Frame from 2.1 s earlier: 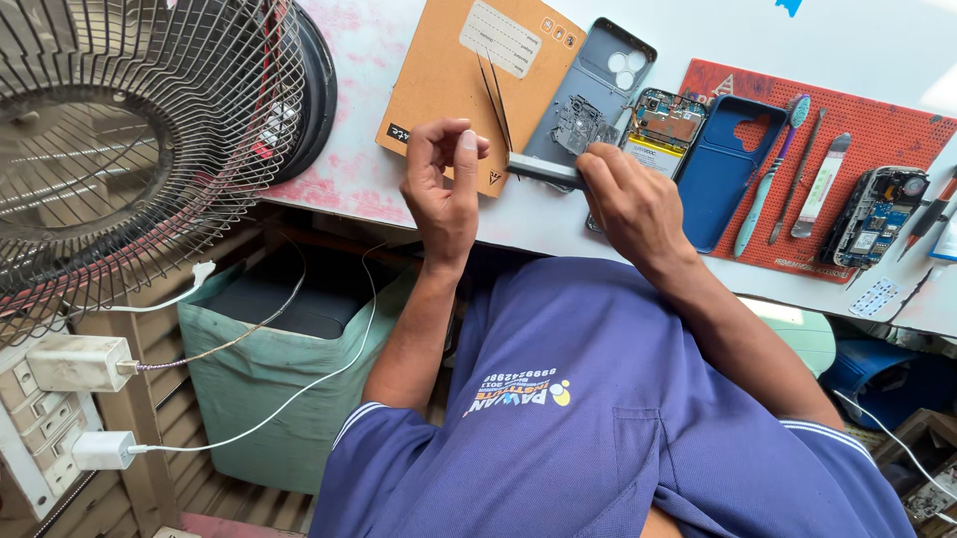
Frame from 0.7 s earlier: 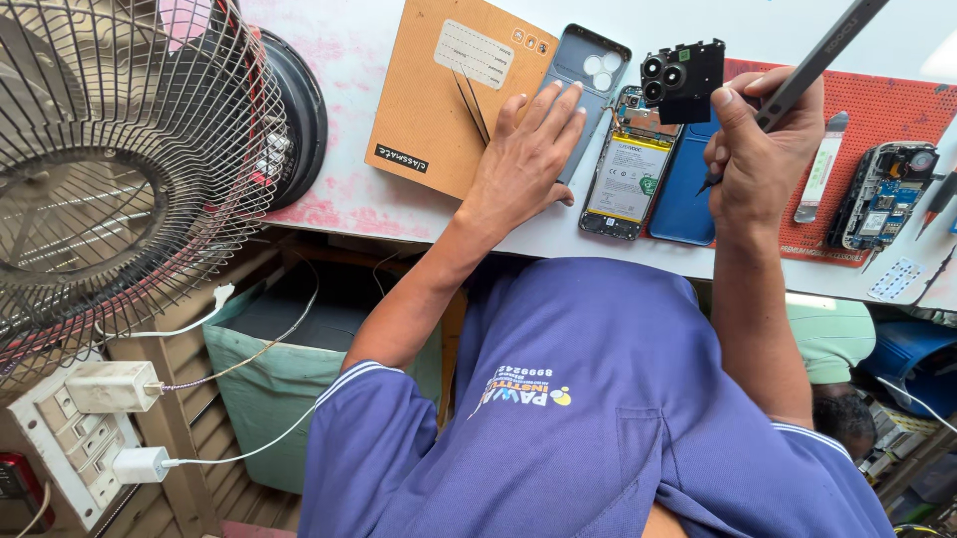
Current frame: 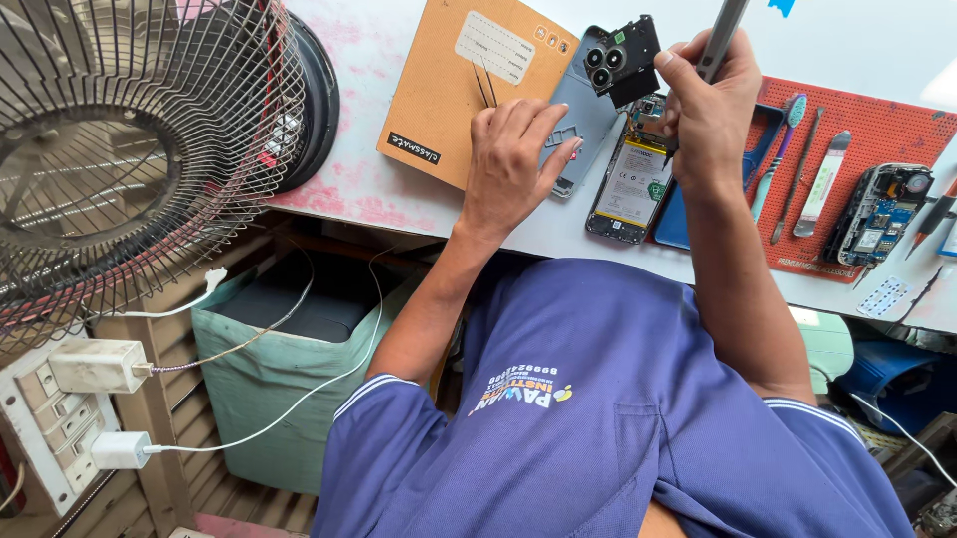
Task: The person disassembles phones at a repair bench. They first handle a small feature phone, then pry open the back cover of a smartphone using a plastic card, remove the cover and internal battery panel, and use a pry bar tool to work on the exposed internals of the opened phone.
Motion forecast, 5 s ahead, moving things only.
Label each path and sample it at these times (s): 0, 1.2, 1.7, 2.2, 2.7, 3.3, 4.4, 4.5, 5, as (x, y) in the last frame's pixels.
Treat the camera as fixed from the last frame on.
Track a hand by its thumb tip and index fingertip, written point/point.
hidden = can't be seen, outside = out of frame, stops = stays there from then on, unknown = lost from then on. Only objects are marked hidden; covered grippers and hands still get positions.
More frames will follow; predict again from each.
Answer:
grey electric screwdriver: (715, 52) (810, 89) (723, 83) (725, 74) (703, 76) (644, 101) (802, 183) (803, 188) (824, 209)
black internal panel with camera lenses: (624, 61) (612, 79) (611, 80) (613, 78) (614, 77) (606, 61) stops
left hand: (576, 145)/(561, 111) (575, 95)/(612, 33) (577, 104)/(594, 49) (574, 80)/(605, 41) (584, 88)/(616, 35) (567, 49)/(561, 2) (633, 157)/(633, 145) (653, 148)/(653, 137) (642, 137)/(645, 128)
right hand: (660, 57)/(686, 58) (771, 113)/(782, 106) (712, 103)/(730, 97) (714, 102)/(724, 101) (703, 100)/(717, 96) (631, 131)/(643, 125) (764, 181)/(767, 175) (765, 186)/(768, 179) (789, 206)/(788, 199)

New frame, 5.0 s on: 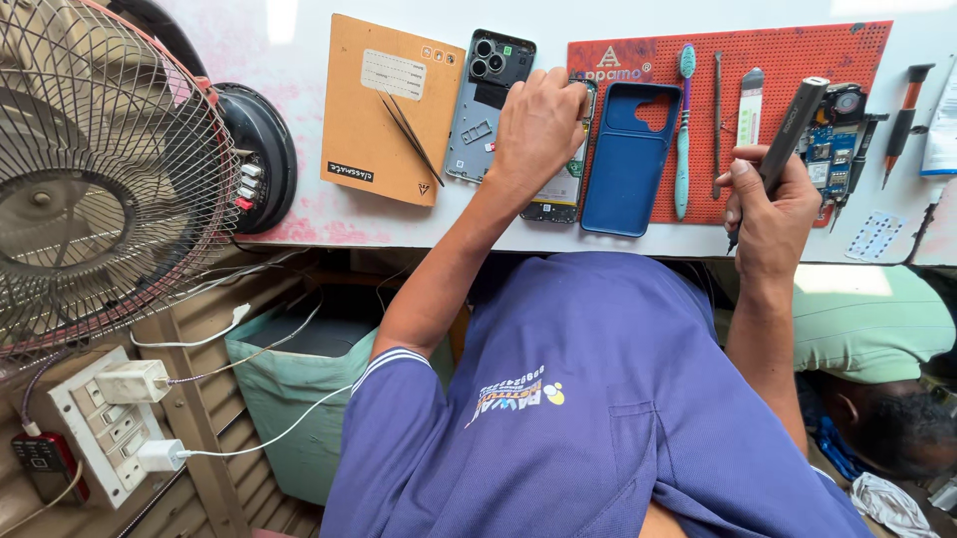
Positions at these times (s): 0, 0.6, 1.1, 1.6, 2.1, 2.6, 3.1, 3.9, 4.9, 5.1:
grey electric screwdriver: (778, 155) (813, 149) (803, 157) (803, 159) (802, 157) (799, 160) (792, 163) (778, 163) (781, 157) (763, 166)
left hand: (576, 124)/(574, 115) (569, 113)/(569, 115) (565, 120)/(562, 118) (571, 119)/(566, 115) (532, 121)/(524, 117) (533, 122)/(528, 122) (527, 116)/(518, 105) (580, 195)/(517, 154) (545, 169)/(524, 158) (543, 196)/(526, 177)
right hand: (739, 159)/(739, 152) (769, 155)/(769, 148) (762, 162)/(763, 154) (764, 164)/(763, 155) (761, 163)/(762, 154) (760, 165)/(761, 154) (755, 167)/(755, 158) (739, 175)/(737, 166) (747, 185)/(739, 174) (736, 194)/(726, 183)

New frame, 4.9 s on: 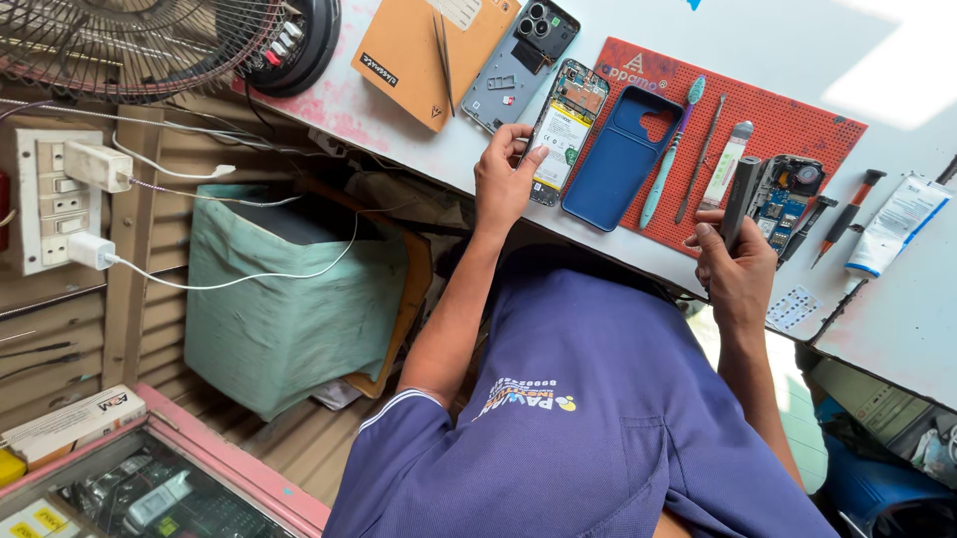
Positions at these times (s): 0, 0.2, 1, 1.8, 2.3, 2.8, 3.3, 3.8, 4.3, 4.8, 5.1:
grey electric screwdriver: (736, 212) (719, 213) (711, 176) (706, 164) (707, 159) (712, 167) (732, 157) (744, 138) (729, 152) (690, 179) (682, 179)
opened smartphone with exposed battery: (562, 133) (553, 142) (554, 92) (569, 63) (561, 51) (538, 85) (540, 45) (557, 63) stops
left hand: (544, 150)/(532, 134) (532, 167)/(525, 147) (527, 139)/(541, 102) (541, 130)/(556, 90) (537, 127)/(550, 81) (530, 122)/(550, 84) (511, 59)/(588, 47) (519, 72)/(597, 68) (517, 73)/(595, 67) (527, 76)/(603, 67) (525, 74)/(599, 67)
right hand: (701, 225)/(699, 216) (689, 228)/(685, 217) (682, 207)/(731, 155) (679, 207)/(689, 169) (677, 204)/(684, 169) (699, 201)/(720, 160) (697, 185)/(747, 128) (699, 158)/(733, 123) (677, 161)/(719, 137) (630, 169)/(689, 150) (622, 169)/(675, 152)

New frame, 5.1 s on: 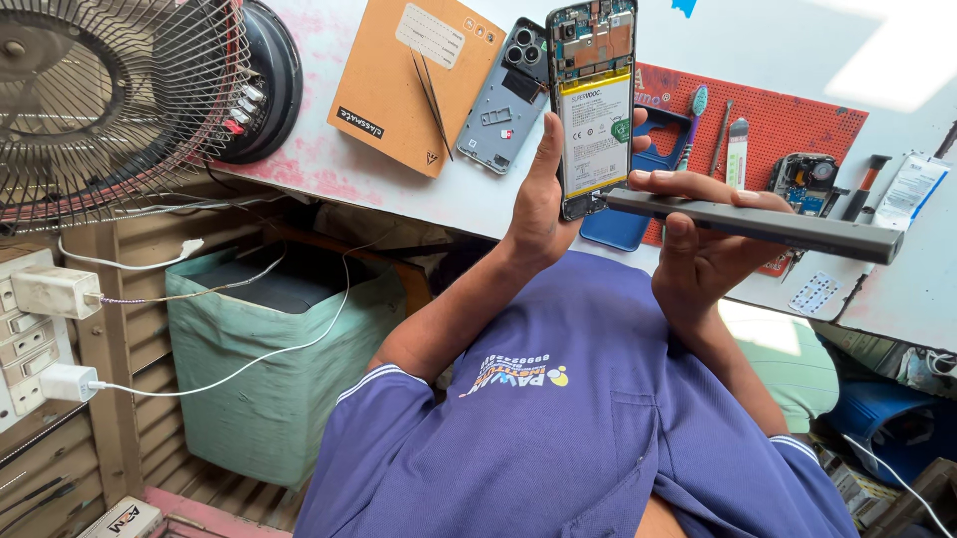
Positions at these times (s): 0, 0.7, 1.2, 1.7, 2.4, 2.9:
grey electric screwdriver: (745, 223) (707, 242) (696, 224) (676, 172) (618, 113) (548, 117)
opened smartphone with exposed battery: (594, 109) (579, 107) (574, 110) (539, 84) (486, 69) (495, 42)
left hand: (540, 118)/(612, 96) (535, 118)/(597, 92) (531, 111)/(592, 95) (492, 94)/(552, 65) (448, 80)/(496, 47) (488, 101)/(489, 49)
right hand: (674, 216)/(731, 194) (641, 233)/(695, 222) (635, 219)/(683, 205) (619, 174)/(661, 154) (572, 128)/(593, 113) (522, 149)/(540, 128)

